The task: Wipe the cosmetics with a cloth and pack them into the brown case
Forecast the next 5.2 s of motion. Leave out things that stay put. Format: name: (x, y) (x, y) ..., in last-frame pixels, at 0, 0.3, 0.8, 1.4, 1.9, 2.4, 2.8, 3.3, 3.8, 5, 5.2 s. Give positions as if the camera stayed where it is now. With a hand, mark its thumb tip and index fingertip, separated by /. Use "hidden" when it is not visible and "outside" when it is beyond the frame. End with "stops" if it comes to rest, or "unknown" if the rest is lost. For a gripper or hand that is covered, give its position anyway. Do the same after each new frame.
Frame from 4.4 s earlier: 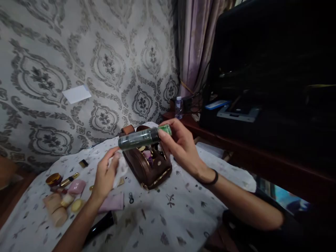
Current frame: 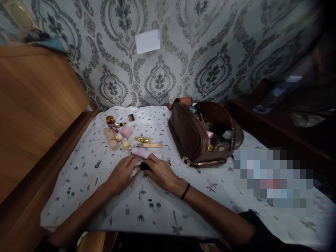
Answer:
white wiping cloth: (136, 169) (127, 161) (112, 148) (147, 150) (151, 161) (154, 171) (151, 172) (145, 159) hidden (192, 141) (193, 140)
slim black bottle with silver cap: (144, 167) (137, 167) (135, 164) (145, 137) (157, 150) (158, 159) (165, 148) (160, 147) (209, 146) (197, 96) (192, 98)
left hand: (137, 167)/(141, 160) (129, 169)/(132, 162) (117, 141)/(121, 149) (149, 146)/(147, 139) (157, 164)/(158, 158) (160, 173)/(161, 171) (160, 170)/(155, 175) (151, 153)/(151, 151) unknown
right hand: (145, 169)/(144, 165) (146, 172)/(144, 167) (140, 172)/(140, 167) (147, 158)/(149, 158) (161, 147)/(156, 143) (162, 149)/(163, 150) (158, 153)/(153, 152) (157, 158)/(155, 160) (234, 153)/(223, 152) (195, 97)/(191, 100) (191, 101)/(189, 106)

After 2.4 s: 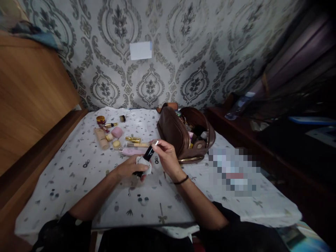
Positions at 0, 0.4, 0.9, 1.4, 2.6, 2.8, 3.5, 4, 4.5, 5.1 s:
white wiping cloth: (144, 166) (142, 168) (136, 155) hidden (177, 139) stops
slim black bottle with silver cap: (148, 155) (155, 144) (152, 144) (199, 138) (184, 101) (180, 102) (192, 116) (180, 105) (179, 106) hidden
left hand: (150, 167)/(150, 166) (150, 165)/(145, 170) (142, 150)/(141, 149) unknown
right hand: (152, 146)/(153, 147) (149, 149)/(143, 149) (147, 154)/(146, 156) (206, 145)/(199, 145) (180, 102)/(177, 105) (177, 106)/(175, 110) (187, 127)/(184, 121) (178, 109)/(175, 110) (176, 109)/(174, 109) (173, 111)/(171, 113)

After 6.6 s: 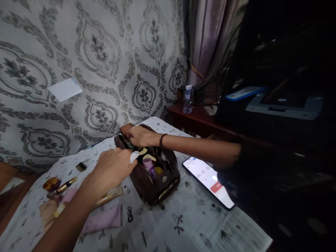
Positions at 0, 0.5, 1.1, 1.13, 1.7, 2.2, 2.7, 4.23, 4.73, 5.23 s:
white wiping cloth: (134, 157) (123, 165) (121, 171) (121, 171) (114, 170) (65, 211) (87, 234) (93, 222) (100, 237) (93, 243)
pink tube with silver cap: (102, 219) (102, 219) (102, 219) (102, 219) (102, 219) (102, 219) (102, 219) (107, 227) (105, 222) (103, 229)
left hand: (131, 156)/(126, 162) (129, 162)/(132, 157) (128, 166)/(132, 155) (128, 166)/(132, 155) (121, 166)/(120, 148) (72, 202)/(75, 192) (83, 242)/(93, 219) (98, 226)/(88, 201) (96, 227)/(100, 200) (112, 247)/(113, 209)
right hand: (130, 139)/(129, 142) (130, 151)/(129, 146) (134, 153)/(128, 147) (134, 153)/(128, 147) (136, 154)/(127, 142) (134, 146)/(129, 135) (103, 242)/(93, 231) (95, 230)/(93, 219) (88, 247)/(99, 221) (90, 236)/(102, 219)

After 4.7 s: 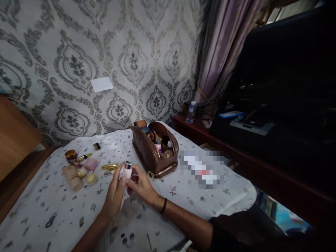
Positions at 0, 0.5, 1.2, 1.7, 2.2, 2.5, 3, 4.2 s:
white wiping cloth: (124, 183) (119, 185) (112, 191) (131, 176) (105, 189) (125, 182) hidden hidden
pink tube with silver cap: (127, 176) (126, 179) (129, 174) (123, 182) (120, 184) (122, 183) (121, 190) (118, 189)
left hand: (123, 175)/(123, 164) (134, 187)/(132, 170) (120, 178)/(124, 174) (135, 185)/(134, 171) (107, 180)/(106, 179) (126, 188)/(124, 176) (120, 196)/(116, 185) (114, 192)/(111, 182)
right hand: (124, 180)/(124, 173) (128, 172)/(128, 171) (138, 167)/(135, 160) (126, 183)/(131, 179) (128, 179)/(130, 174) (126, 182)/(130, 182) (126, 181)/(129, 185) (125, 183)/(131, 187)

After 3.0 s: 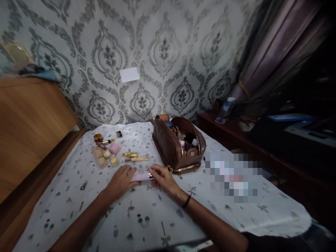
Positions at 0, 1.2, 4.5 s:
pink tube with silver cap: (141, 176) (139, 174) (190, 97)
left hand: (138, 181)/(135, 171) (134, 176)/(131, 167) (177, 154)/(180, 155)
right hand: (147, 169)/(148, 174) (147, 170)/(151, 176) (192, 111)/(189, 108)

